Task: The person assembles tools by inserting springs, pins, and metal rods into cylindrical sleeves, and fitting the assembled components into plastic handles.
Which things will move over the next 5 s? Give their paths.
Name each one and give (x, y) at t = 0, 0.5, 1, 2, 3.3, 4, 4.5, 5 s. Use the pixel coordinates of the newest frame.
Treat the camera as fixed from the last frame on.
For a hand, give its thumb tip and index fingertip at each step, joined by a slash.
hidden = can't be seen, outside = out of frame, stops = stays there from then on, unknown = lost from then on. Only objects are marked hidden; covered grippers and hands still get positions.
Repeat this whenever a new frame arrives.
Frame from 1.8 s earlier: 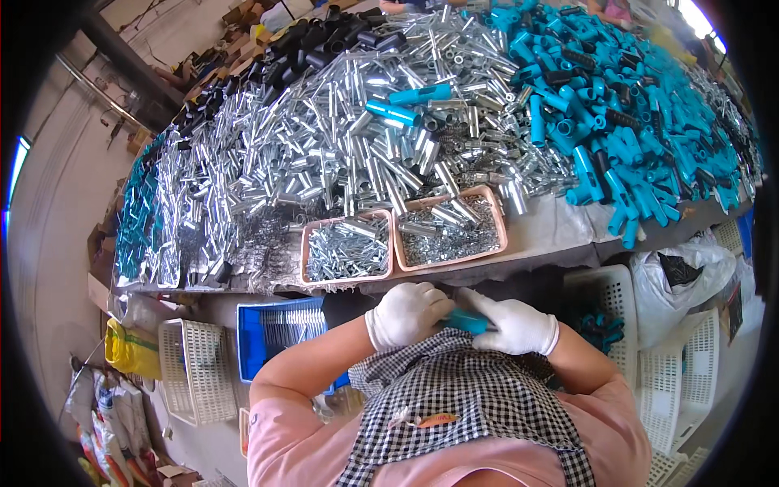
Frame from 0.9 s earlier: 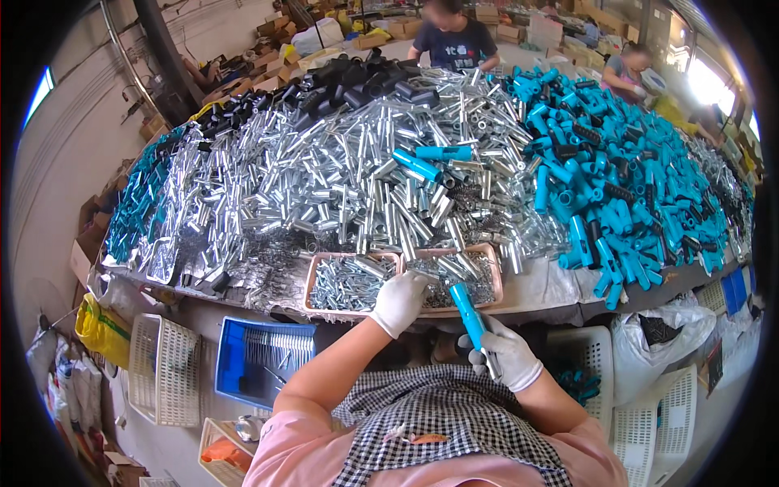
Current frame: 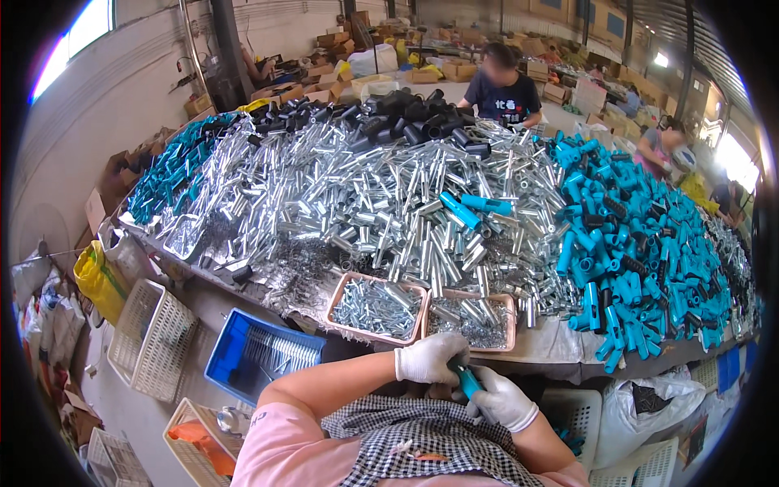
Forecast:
teal cylindrical tool body with metal rod: (470, 384) (463, 388) (474, 319) (456, 353) (420, 401) hidden hidden hidden
black ribbed grip sleeve: hidden hidden hidden (430, 307) (429, 367) (451, 371) (460, 390) (468, 393)
left hand: (456, 382)/(459, 364) (442, 396)/(443, 376) (438, 272)/(436, 244) (416, 309)/(433, 273) (433, 375)/(445, 368) (461, 395)/(455, 384) (456, 406)/(452, 387) (474, 402)/(473, 384)
right hand: (472, 393)/(460, 373) (463, 411)/(460, 379) (478, 349)/(476, 313) (483, 366)/(445, 355) (530, 319)/(529, 315) (552, 300)/(552, 290) (478, 396)/(477, 372) (549, 400)/(554, 371)

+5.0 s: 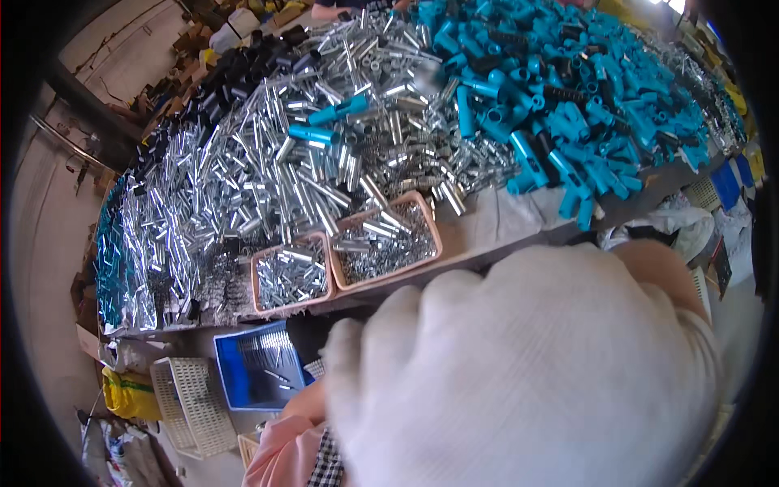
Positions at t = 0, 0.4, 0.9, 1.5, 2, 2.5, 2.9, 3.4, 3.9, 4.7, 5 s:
teal cylindrical tool body with metal rod: hidden hidden hidden hidden hidden hidden hidden (385, 324) (376, 341) (371, 347) hidden
black ribbed grip sleeve: (409, 325) (417, 324) hidden hidden (388, 316) (384, 317) (375, 319) (384, 318) (367, 309) (360, 313) (348, 317)
teal pistol-shaped plastic handle: hidden hidden hidden hidden hidden (485, 102) (454, 260) (412, 321) (395, 349) (398, 345) (386, 347)
left hand: (430, 326)/(422, 306) (426, 344)/(420, 322) (482, 376)/(483, 360) (415, 341)/(406, 324) (408, 332)/(398, 317) (404, 332)/(391, 320) (391, 336)/(378, 318) (402, 334)/(396, 317) (390, 326)/(395, 315) (384, 336)/(383, 322) (377, 331)/(381, 319)
right hand: (411, 368)/(401, 327) (321, 441)/(309, 418) (350, 429)/(345, 411) (386, 340)/(379, 317) (477, 138)/(478, 135) (489, 90)/(492, 81) (454, 203)/(434, 225) (418, 316)/(408, 309) (398, 358)/(382, 311) (626, 371)/(652, 348) (662, 358)/(704, 330)

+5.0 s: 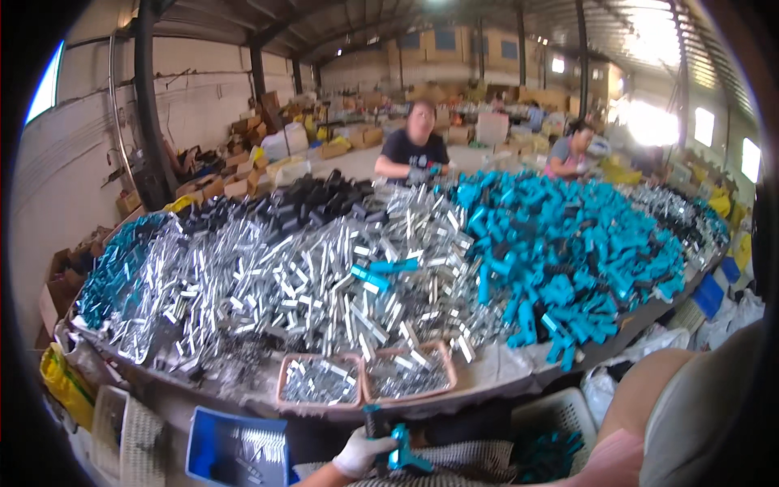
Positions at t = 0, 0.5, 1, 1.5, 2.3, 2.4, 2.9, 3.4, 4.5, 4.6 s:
teal cylindrical tool body with metal rod: hidden hidden hidden (390, 447) hidden hidden hidden (376, 474) hidden hidden
black ribbed grip sleeve: (374, 424) (378, 426) (383, 428) (384, 420) (381, 415) (395, 426) (395, 433) (407, 464) (405, 451) (384, 431)
teal pistol-shaped plastic handle: (403, 453) (407, 449) (410, 444) (417, 446) (468, 396) (458, 408) (466, 415) (452, 439) (454, 434) (418, 416)
coil spring: hidden hidden hidden hidden (416, 405) (418, 417) (424, 425) hidden hidden hidden
left hand: (399, 438)/(402, 430) (401, 448)/(406, 440) (407, 444)/(409, 438) (408, 435)/(403, 430) (387, 425)/(380, 412) (387, 431)/(383, 421) (389, 442)/(382, 432) (398, 486)/(396, 480) (399, 458)/(398, 448) (389, 444)/(385, 435)
right hand: (639, 414)/(669, 385) (687, 320)/(719, 291) (679, 289)/(705, 257) (627, 317)/(664, 270) (469, 404)/(449, 392) (458, 415)/(442, 404) (464, 425)/(447, 414) (451, 453)/(428, 454) (453, 411)/(439, 388) (450, 425)/(431, 403)

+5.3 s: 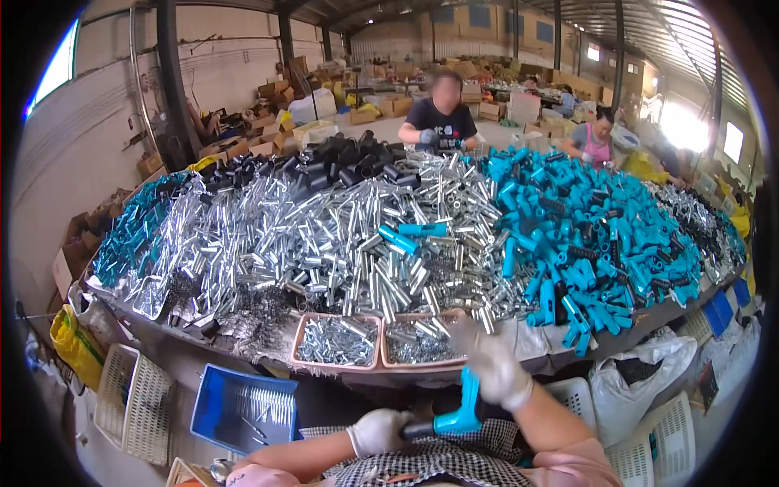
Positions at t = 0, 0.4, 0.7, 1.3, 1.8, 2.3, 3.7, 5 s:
teal cylindrical tool body with metal rod: hidden hidden (367, 401) (374, 359) (380, 418) (401, 421) (405, 431) (407, 442)
black ribbed grip sleeve: (416, 430) (403, 414) (397, 409) (381, 386) hidden hidden hidden hidden
teal pistol-shaped plastic handle: (463, 414) (445, 409) (438, 417) (404, 409) (342, 445) hidden hidden (345, 443)
silver metal tube: hidden hidden hidden hidden (498, 305) (454, 387) (434, 417) (437, 431)
left hand: (406, 442)/(408, 428) (396, 425)/(395, 412) (383, 409)/(387, 397) (361, 331)/(384, 343) (394, 417)/(397, 428) (427, 415)/(434, 401) (431, 430)/(432, 419) (440, 440)/(442, 430)
right hand: (471, 358)/(453, 344) (452, 392)/(445, 362) (430, 419)/(415, 408) (434, 418)/(427, 383) (507, 313)/(501, 304) (458, 396)/(452, 387) (430, 427)/(432, 416) (437, 429)/(445, 421)

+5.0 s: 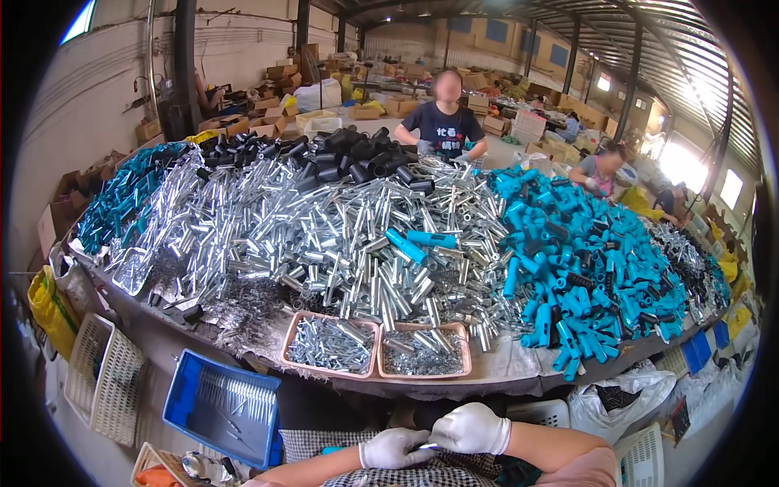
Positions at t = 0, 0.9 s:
teal pistol-shaped plastic handle: (332, 452) (334, 468)
left hand: (432, 454)/(432, 444) (415, 445)/(417, 447)

